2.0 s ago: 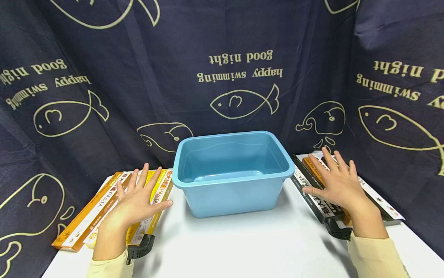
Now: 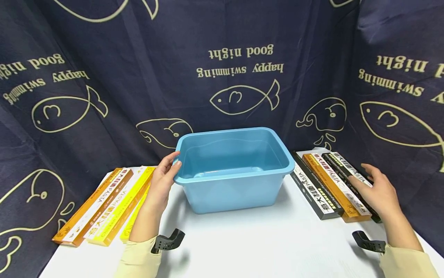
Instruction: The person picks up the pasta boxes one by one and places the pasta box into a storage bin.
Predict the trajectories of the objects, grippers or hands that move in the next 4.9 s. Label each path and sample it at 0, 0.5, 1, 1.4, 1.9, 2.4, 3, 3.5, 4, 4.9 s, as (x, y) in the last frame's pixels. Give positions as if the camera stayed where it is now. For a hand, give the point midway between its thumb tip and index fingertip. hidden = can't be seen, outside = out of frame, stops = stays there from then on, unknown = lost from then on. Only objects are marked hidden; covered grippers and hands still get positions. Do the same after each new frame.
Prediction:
black pasta box: (346, 177) (346, 177) (346, 177) (344, 179) (347, 180) (346, 181) (343, 171) (325, 157) (311, 143) (265, 142)
right hand: (361, 170) (370, 180) (376, 188) (375, 193) (375, 195) (375, 193) (375, 180) (362, 165) (342, 152) (294, 147)

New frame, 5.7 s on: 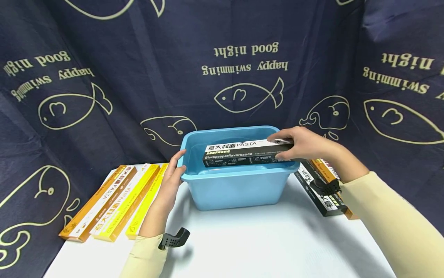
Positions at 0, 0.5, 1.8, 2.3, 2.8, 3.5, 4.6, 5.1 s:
black pasta box: (248, 153) (240, 161) (243, 168) hidden hidden hidden hidden hidden
right hand: (274, 149) (263, 157) (250, 171) (249, 161) (257, 149) (278, 140) (310, 151) (325, 160)

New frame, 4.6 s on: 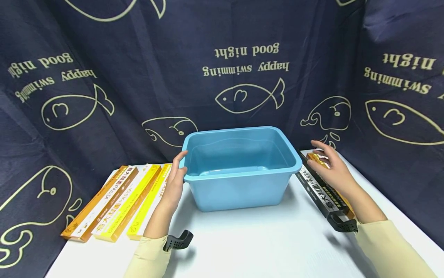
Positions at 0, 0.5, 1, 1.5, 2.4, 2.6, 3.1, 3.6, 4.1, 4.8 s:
orange pasta box: (320, 161) (320, 161) (320, 161) (320, 161) (334, 180) (334, 180) (336, 179) (340, 176) (342, 173) (344, 169)
right hand: (311, 151) (327, 160) (340, 173) (346, 185) (352, 199) (352, 200) (356, 202) (365, 194) (370, 185) (374, 179)

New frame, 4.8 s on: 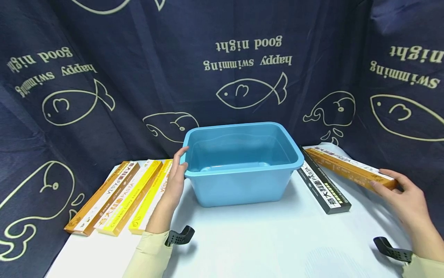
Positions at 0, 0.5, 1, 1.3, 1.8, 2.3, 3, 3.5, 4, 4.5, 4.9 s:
orange pasta box: (348, 168) (350, 164) (355, 154) (352, 143) (338, 130) (318, 127) (292, 132) (271, 136) (259, 137) (252, 141) (247, 143)
right hand: (377, 176) (379, 172) (390, 162) (393, 153) (382, 138) (362, 132) (334, 131) (310, 129) (296, 126) (284, 125) (275, 125)

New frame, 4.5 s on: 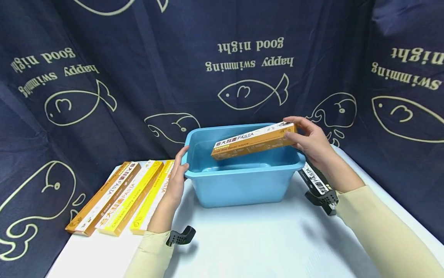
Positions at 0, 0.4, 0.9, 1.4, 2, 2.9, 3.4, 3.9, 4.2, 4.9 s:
orange pasta box: (254, 141) (249, 143) (244, 147) (243, 149) (238, 150) (237, 166) stops
right hand: (286, 126) (276, 126) (268, 129) (263, 131) (265, 131) (272, 126) (272, 125) (275, 122) (279, 123) (293, 132)

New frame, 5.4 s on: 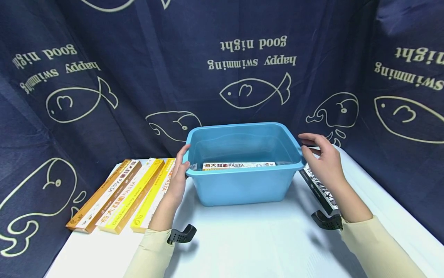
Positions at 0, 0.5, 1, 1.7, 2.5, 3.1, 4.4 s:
right hand: (304, 141) (312, 152) (321, 161) (327, 174) (332, 187) (333, 196) (338, 192)

